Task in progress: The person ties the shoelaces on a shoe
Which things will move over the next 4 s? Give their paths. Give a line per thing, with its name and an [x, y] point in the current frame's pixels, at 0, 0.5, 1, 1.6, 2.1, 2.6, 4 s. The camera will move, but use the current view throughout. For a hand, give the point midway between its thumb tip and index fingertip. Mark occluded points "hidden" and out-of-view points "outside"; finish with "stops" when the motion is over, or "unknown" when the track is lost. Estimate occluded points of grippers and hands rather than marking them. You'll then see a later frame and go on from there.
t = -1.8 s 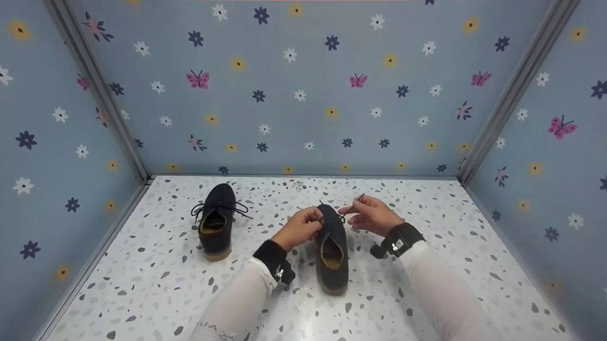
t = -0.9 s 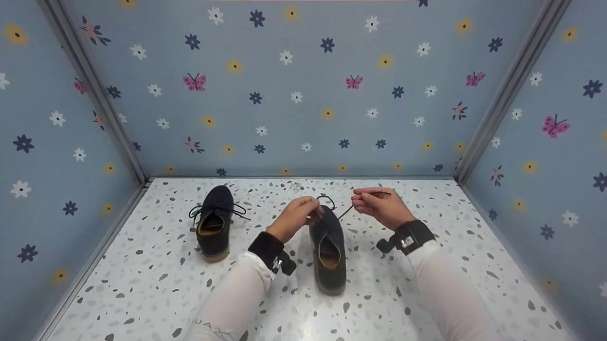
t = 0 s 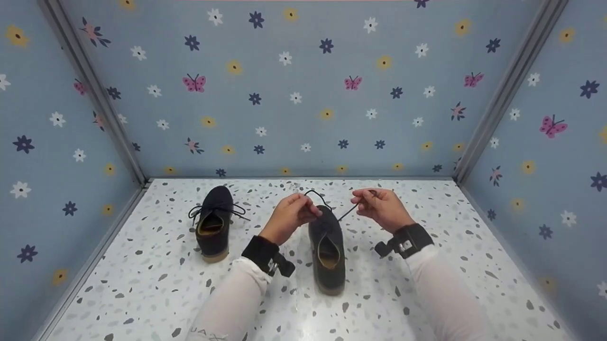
left hand: [302, 197] [301, 200] [293, 202] [287, 206] [286, 206] [287, 207] [285, 214]
right hand: [349, 189] [350, 191] [350, 191] [356, 191] [364, 192] [363, 194] [360, 201]

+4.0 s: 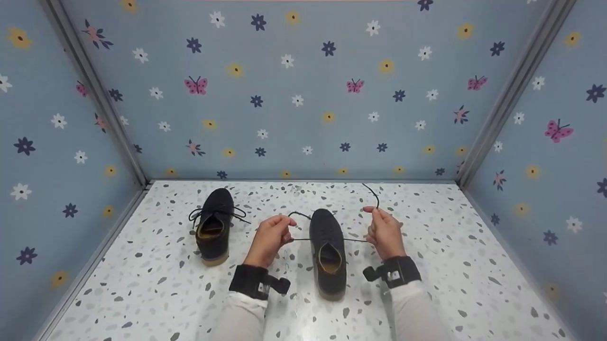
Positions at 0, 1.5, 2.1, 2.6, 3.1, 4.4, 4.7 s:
left hand: [286, 218] [284, 206] [290, 212] [291, 225] [291, 225] [300, 237] [299, 237]

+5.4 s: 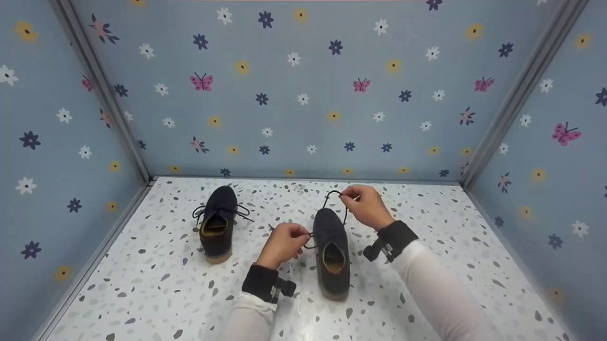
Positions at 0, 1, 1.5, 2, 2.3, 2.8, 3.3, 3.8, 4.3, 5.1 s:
right hand: [333, 194] [313, 208] [323, 202] [322, 222] [316, 234] [315, 242] [317, 236] [322, 230] [327, 226] [330, 222]

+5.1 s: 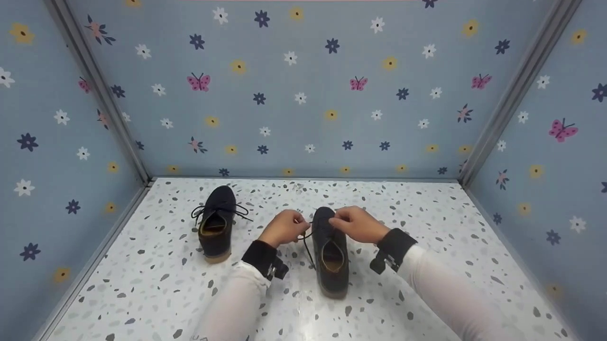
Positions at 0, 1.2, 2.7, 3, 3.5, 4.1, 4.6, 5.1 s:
left hand: [301, 224] [305, 227] [328, 246] [317, 231] [322, 215] [325, 220] stops
right hand: [329, 220] [329, 213] [332, 209] [332, 208] [330, 208] [328, 207] [326, 207] [328, 200]

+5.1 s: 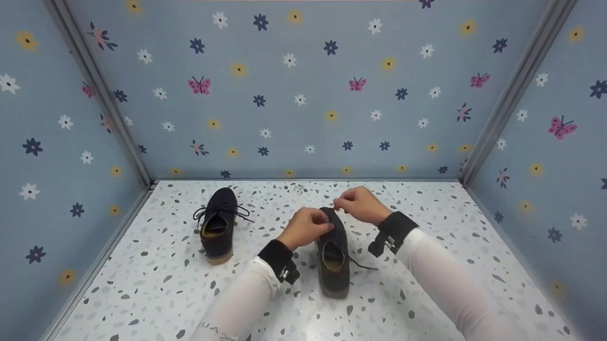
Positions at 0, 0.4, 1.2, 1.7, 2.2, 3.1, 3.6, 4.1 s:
right hand: [329, 200] [339, 201] [332, 242] [333, 235] [326, 227] stops

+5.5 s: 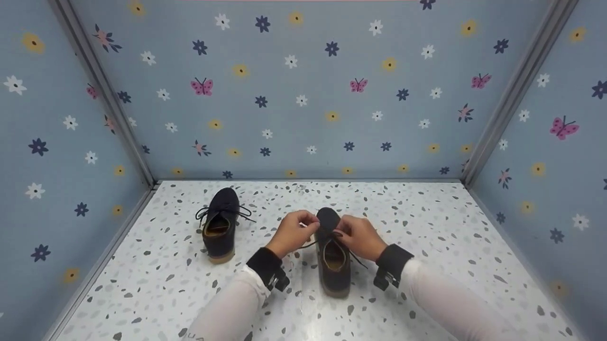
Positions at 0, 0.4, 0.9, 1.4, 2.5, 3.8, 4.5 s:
right hand: [330, 229] [330, 228] [330, 228] [330, 229] [333, 237] [343, 222] [346, 218]

